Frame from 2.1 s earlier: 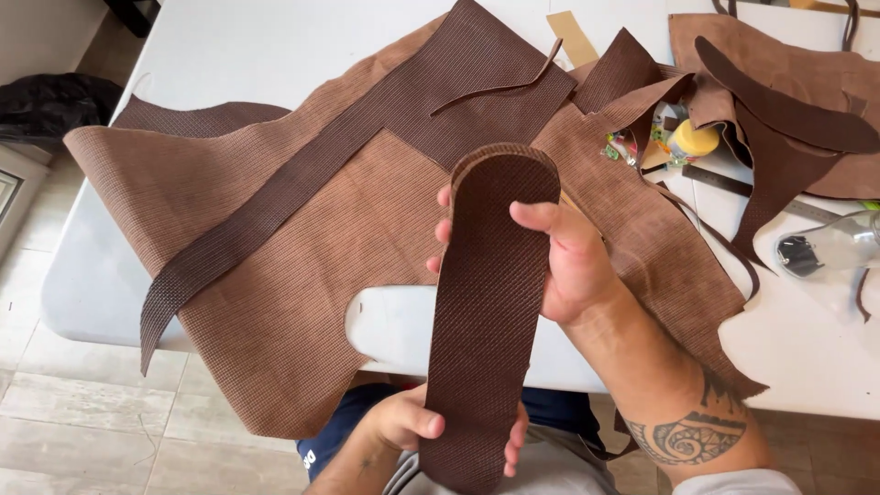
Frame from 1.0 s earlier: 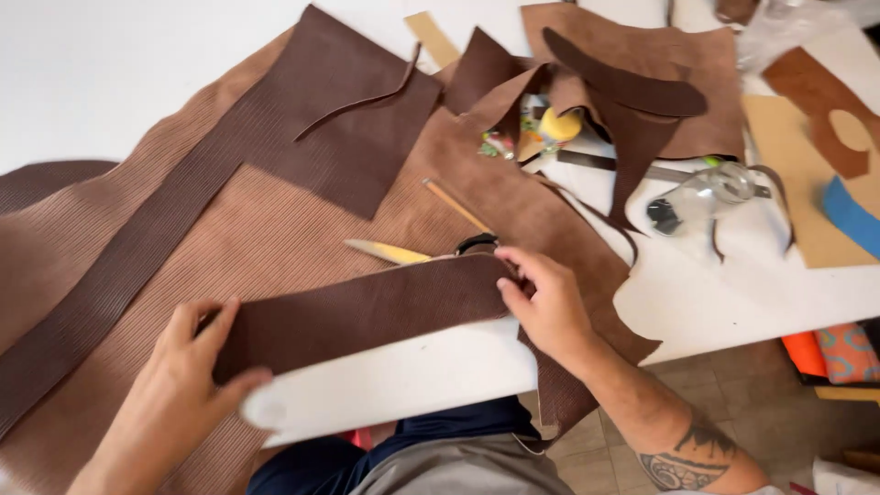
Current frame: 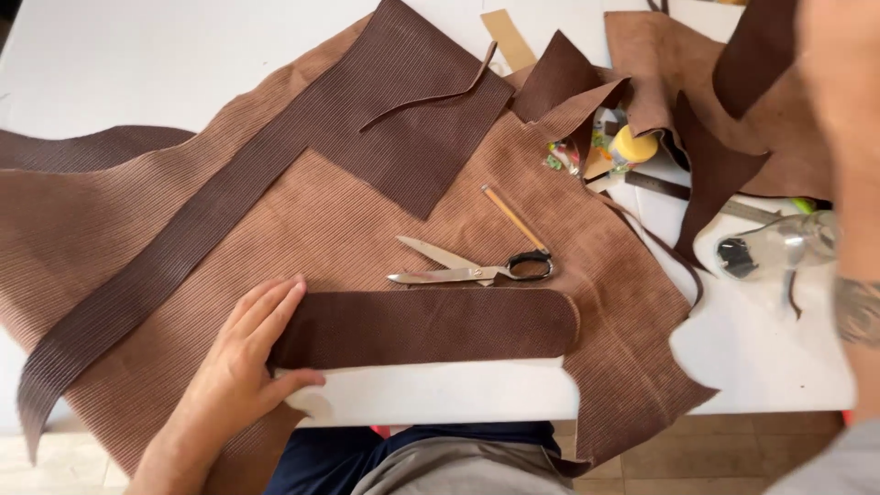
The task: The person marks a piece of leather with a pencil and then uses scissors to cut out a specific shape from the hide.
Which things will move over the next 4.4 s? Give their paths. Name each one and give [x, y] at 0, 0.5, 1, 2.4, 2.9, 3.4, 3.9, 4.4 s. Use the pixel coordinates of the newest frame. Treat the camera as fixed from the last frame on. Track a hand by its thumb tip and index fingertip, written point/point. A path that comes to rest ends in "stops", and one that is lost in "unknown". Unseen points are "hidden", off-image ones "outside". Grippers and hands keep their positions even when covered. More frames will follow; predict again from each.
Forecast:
dark brown rounded leather strip: [759, 49] [479, 201] [409, 322] [419, 330] stops
left hand: [327, 379]/[302, 285] [283, 356]/[277, 311] [298, 337]/[274, 296] [295, 379]/[272, 290] [304, 374]/[285, 281] [325, 380]/[309, 284] [327, 369]/[311, 284] [332, 367]/[318, 290]
right hand: [715, 125]/[830, 25] [742, 135]/[670, 85] [551, 343]/[559, 334] [551, 361]/[582, 318] [597, 337]/[589, 317] [579, 326]/[581, 302] [584, 322]/[584, 308] [586, 319]/[584, 310]

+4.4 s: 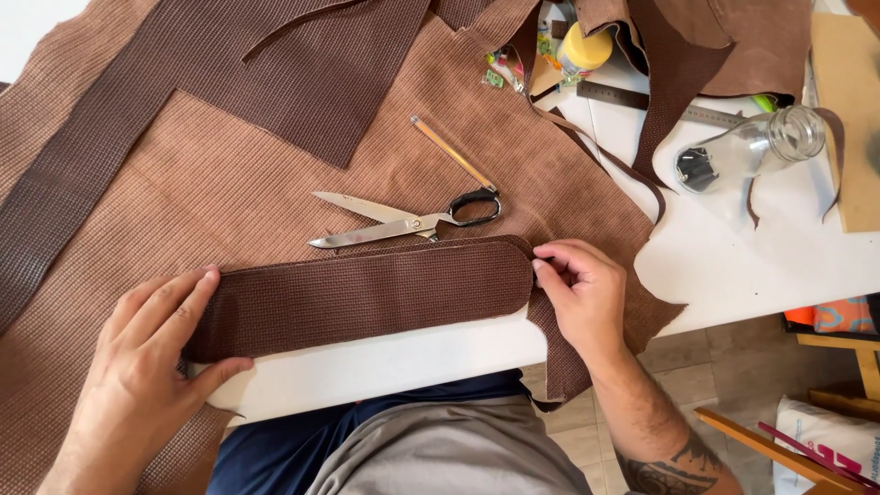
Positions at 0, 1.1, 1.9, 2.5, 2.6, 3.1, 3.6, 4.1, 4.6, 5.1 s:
dark brown rounded leather strip: [357, 300] [385, 288] [379, 288] [383, 289] [383, 289] [383, 289] [368, 291] [396, 286] [411, 290] [406, 293]
left hand: [251, 359]/[211, 275] [219, 362]/[147, 320] [199, 363]/[133, 316] [191, 364]/[127, 308] [184, 360]/[126, 307] [386, 353]/[379, 271] [508, 310]/[519, 230] [529, 300]/[523, 229] [540, 308]/[537, 251] [530, 315]/[530, 262]
right hand: [538, 260]/[535, 251] [545, 255]/[549, 241] [547, 258]/[549, 250] [548, 262]/[549, 255] [551, 263]/[550, 254] [571, 271]/[563, 263] [565, 281]/[567, 266] [578, 276]/[574, 268] [566, 281]/[574, 267] [550, 290]/[565, 274]

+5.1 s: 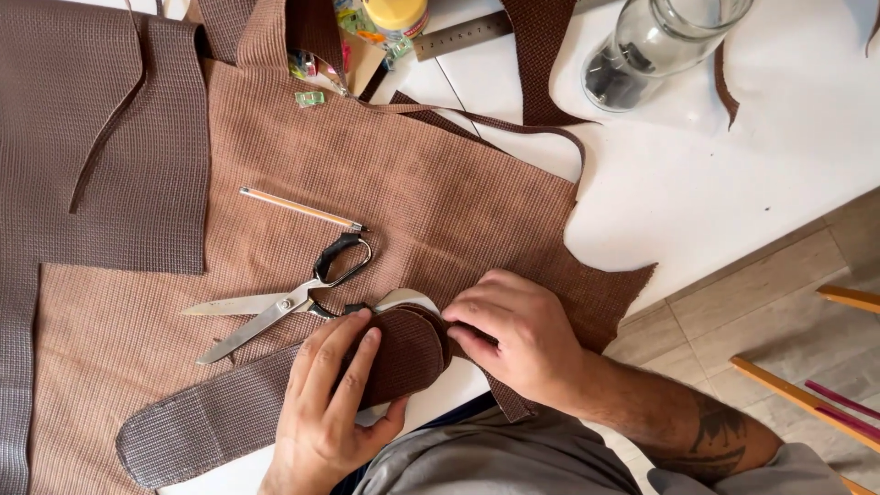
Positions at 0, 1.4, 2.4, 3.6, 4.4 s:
dark brown rounded leather strip: [279, 396] [269, 405] [266, 403] [282, 393] [312, 381]
left hand: [407, 384]/[376, 331] [414, 391]/[399, 316] [419, 303]/[409, 326] [354, 425]/[332, 383] outside/[62, 463]
right hand: [443, 330]/[444, 314] [442, 310]/[432, 293] [449, 337]/[446, 328] [424, 394]/[405, 324] [431, 378]/[402, 303]

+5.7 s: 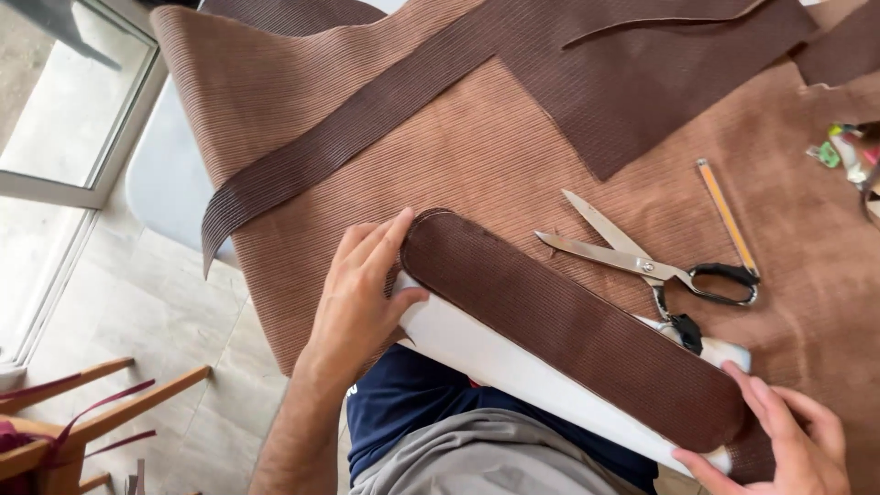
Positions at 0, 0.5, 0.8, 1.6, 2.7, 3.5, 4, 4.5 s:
dark brown rounded leather strip: [567, 327] [537, 314] [555, 313] [667, 355] [609, 341] [614, 325] [590, 319] [551, 330]
left hand: [427, 298]/[407, 209] [528, 346]/[540, 273] [613, 432]/[698, 357] [692, 431]/[708, 360] [689, 449]/[709, 378] [591, 395]/[582, 266] [570, 373]/[551, 247] [405, 307]/[432, 198]
right hand: [675, 428]/[761, 371] [665, 448]/[752, 373] [717, 443]/[782, 390] [719, 431]/[801, 411] [724, 480]/[751, 433] [751, 421]/[738, 391] [763, 418]/[739, 397] [704, 429]/[715, 398]

